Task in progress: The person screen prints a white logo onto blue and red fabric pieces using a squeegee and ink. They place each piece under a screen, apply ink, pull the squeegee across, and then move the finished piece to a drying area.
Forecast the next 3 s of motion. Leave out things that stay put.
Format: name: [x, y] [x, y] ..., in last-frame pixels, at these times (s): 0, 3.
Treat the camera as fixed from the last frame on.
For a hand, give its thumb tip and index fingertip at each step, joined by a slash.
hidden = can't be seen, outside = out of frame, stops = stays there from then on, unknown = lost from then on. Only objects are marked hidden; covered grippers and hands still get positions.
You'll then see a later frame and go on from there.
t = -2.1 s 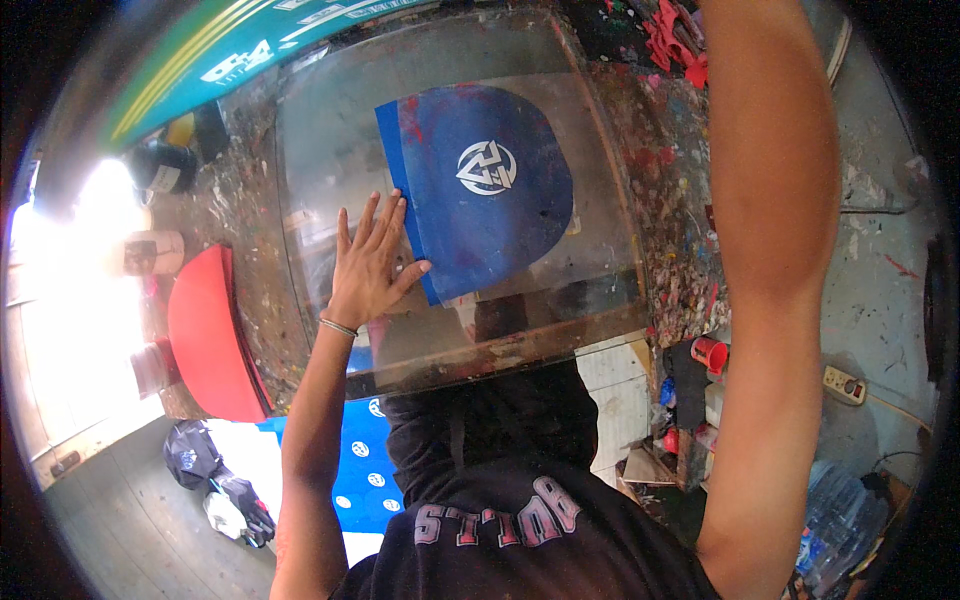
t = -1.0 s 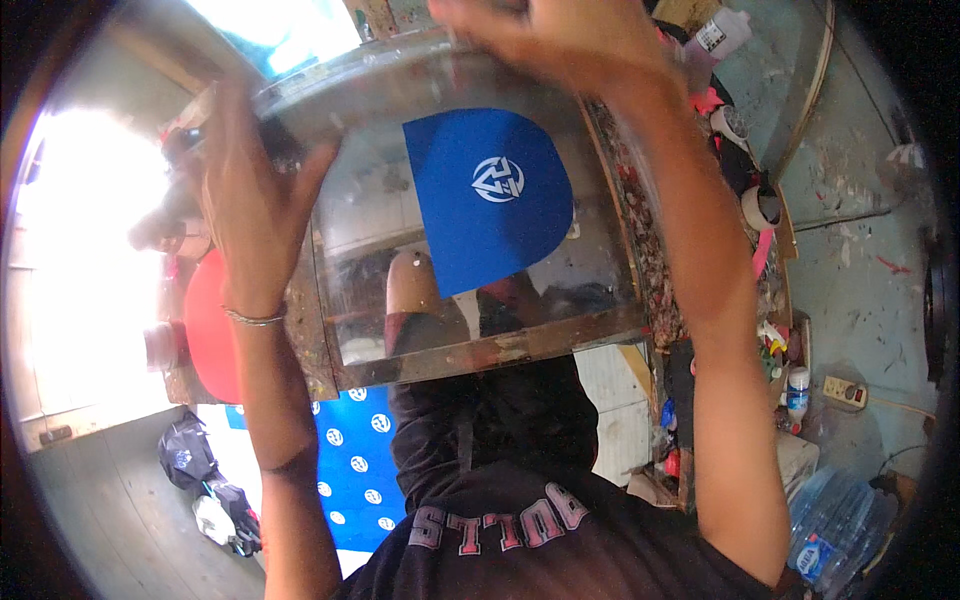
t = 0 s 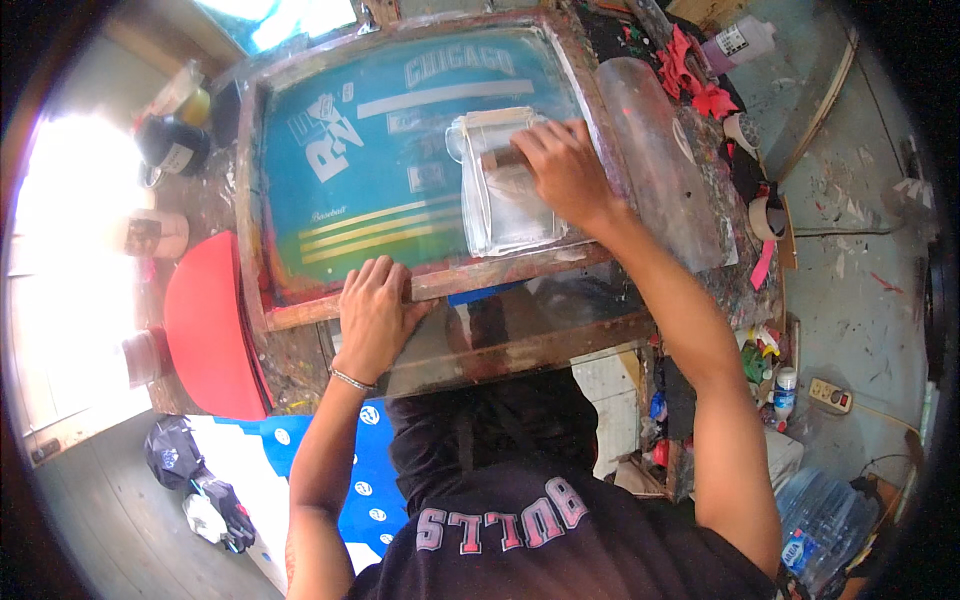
blue fabric piece with white logo: [485, 292] [342, 523]
wood-framed teal printing screen: [423, 162] outside
left hand: [425, 305]/[403, 285] [363, 530]/[377, 530]
right hand: [530, 157]/[516, 141] outside

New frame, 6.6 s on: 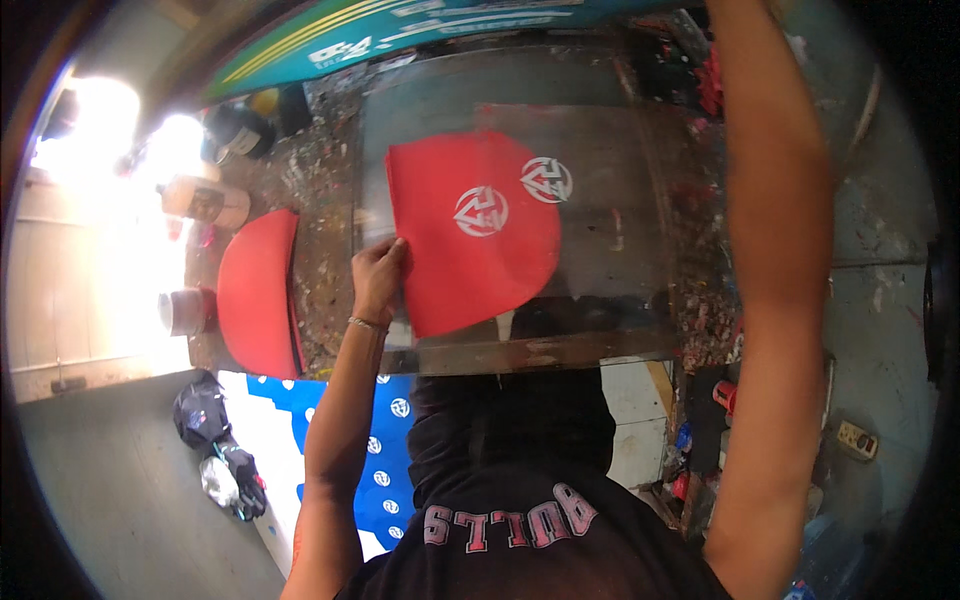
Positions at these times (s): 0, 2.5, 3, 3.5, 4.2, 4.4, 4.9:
red fabric piece with white logo: [471, 229] [533, 203] [533, 201] [514, 289] stops
wood-framed teal printing screen: [405, 30] hidden hidden hidden [482, 163] [479, 161] [473, 162]
small wooden squeegee: hidden hidden hidden hidden [566, 239] [563, 238] [557, 197]
clear plastic sheet with logo: [567, 198] [567, 198] [567, 198] [685, 171] [704, 187] stops
left hand: [401, 241]/[411, 239] [482, 280]/[464, 201] [481, 270]/[462, 199] [661, 159]/[655, 144] [462, 291]/[443, 269] stops

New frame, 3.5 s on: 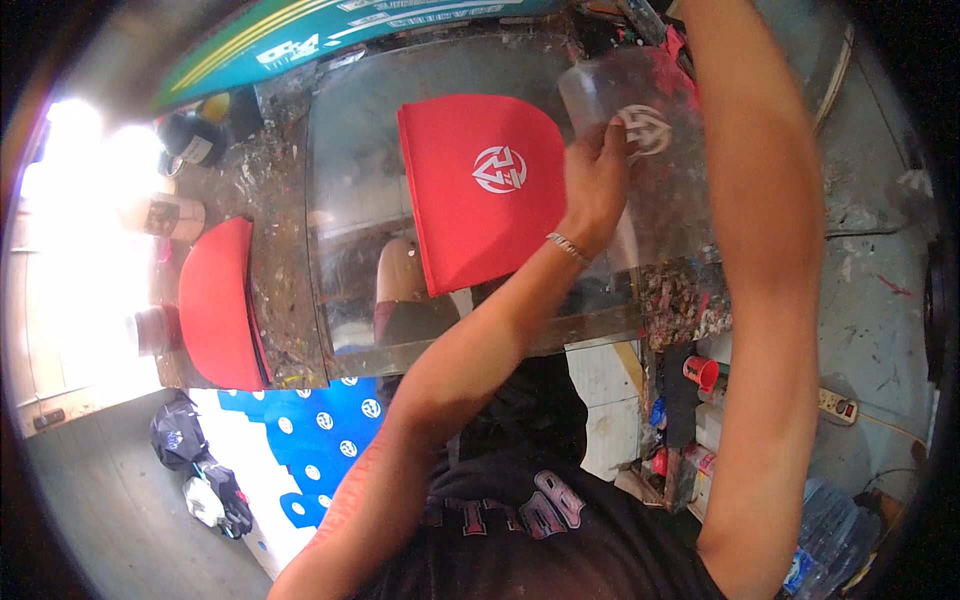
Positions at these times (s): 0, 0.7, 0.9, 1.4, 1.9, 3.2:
small wooden squeegee: hidden [520, 227] [517, 227] [508, 186] [499, 153] [516, 237]
clear plastic sheet with logo: [639, 153] [667, 176] stops
left hand: [613, 141]/[607, 127] [419, 287]/[398, 268] stops

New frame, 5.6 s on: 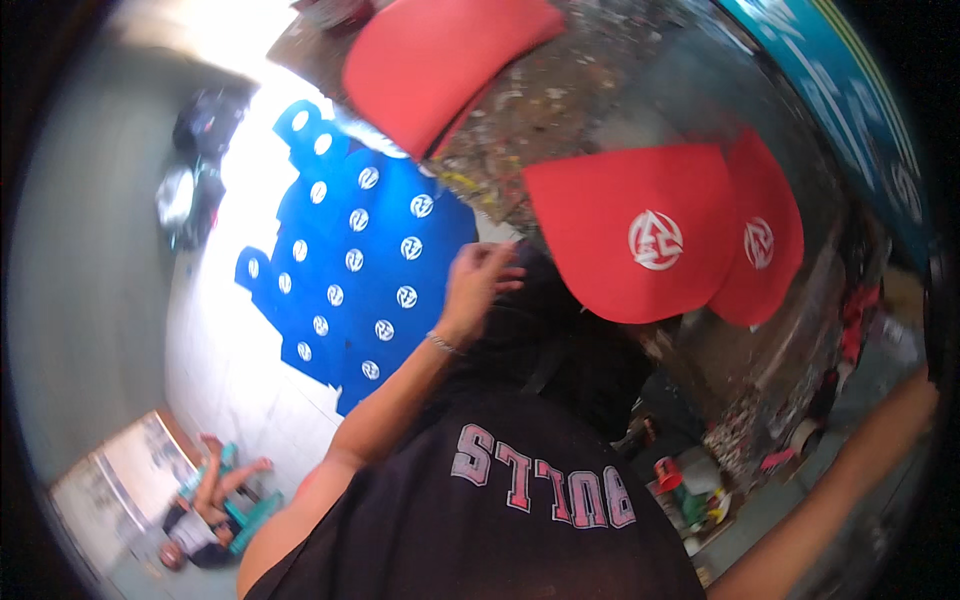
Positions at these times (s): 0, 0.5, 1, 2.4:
red fabric piece with white logo: [638, 229] [514, 249] [321, 279] [376, 204]
wood-framed teal printing screen: hidden hidden [851, 84] [818, 75]
left hand: [508, 244]/[506, 253] [466, 280]/[461, 277] [332, 307]/[330, 303] [641, 245]/[659, 204]

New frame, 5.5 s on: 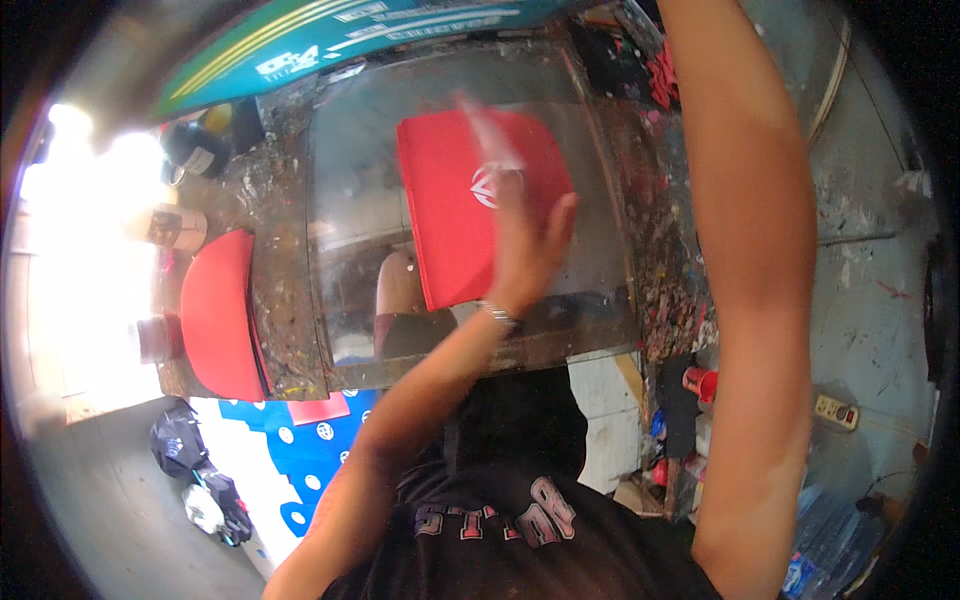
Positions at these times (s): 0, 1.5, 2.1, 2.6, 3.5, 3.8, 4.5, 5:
wood-framed teal printing screen: [360, 33] [427, 168] stops
small wooden squeegee: hidden [515, 247] [513, 245] [513, 246] [510, 204] [515, 198] [508, 226] [497, 136]
clear plastic sheet with logo: [507, 162] [649, 173] stops
left hand: [576, 202]/[532, 163] [423, 299]/[395, 281] [420, 302]/[395, 280] stops
right hand: outside [528, 274]/[519, 239] [531, 277]/[520, 240] [533, 278]/[520, 241] [531, 218]/[517, 200] [539, 198]/[523, 182] [532, 220]/[514, 204] [515, 144]/[502, 129]

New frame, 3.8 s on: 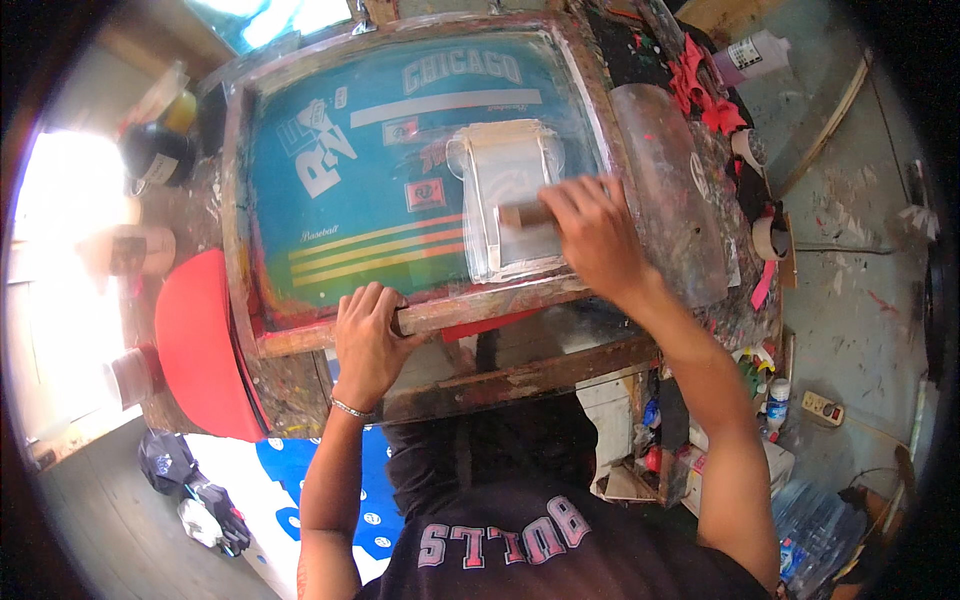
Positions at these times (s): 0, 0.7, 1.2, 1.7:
small wooden squeegee: [534, 214] [526, 247] [512, 139] [529, 250]
right hand: [561, 215]/[544, 197] [553, 240]/[534, 221] [532, 149]/[518, 131] [555, 248]/[534, 230]

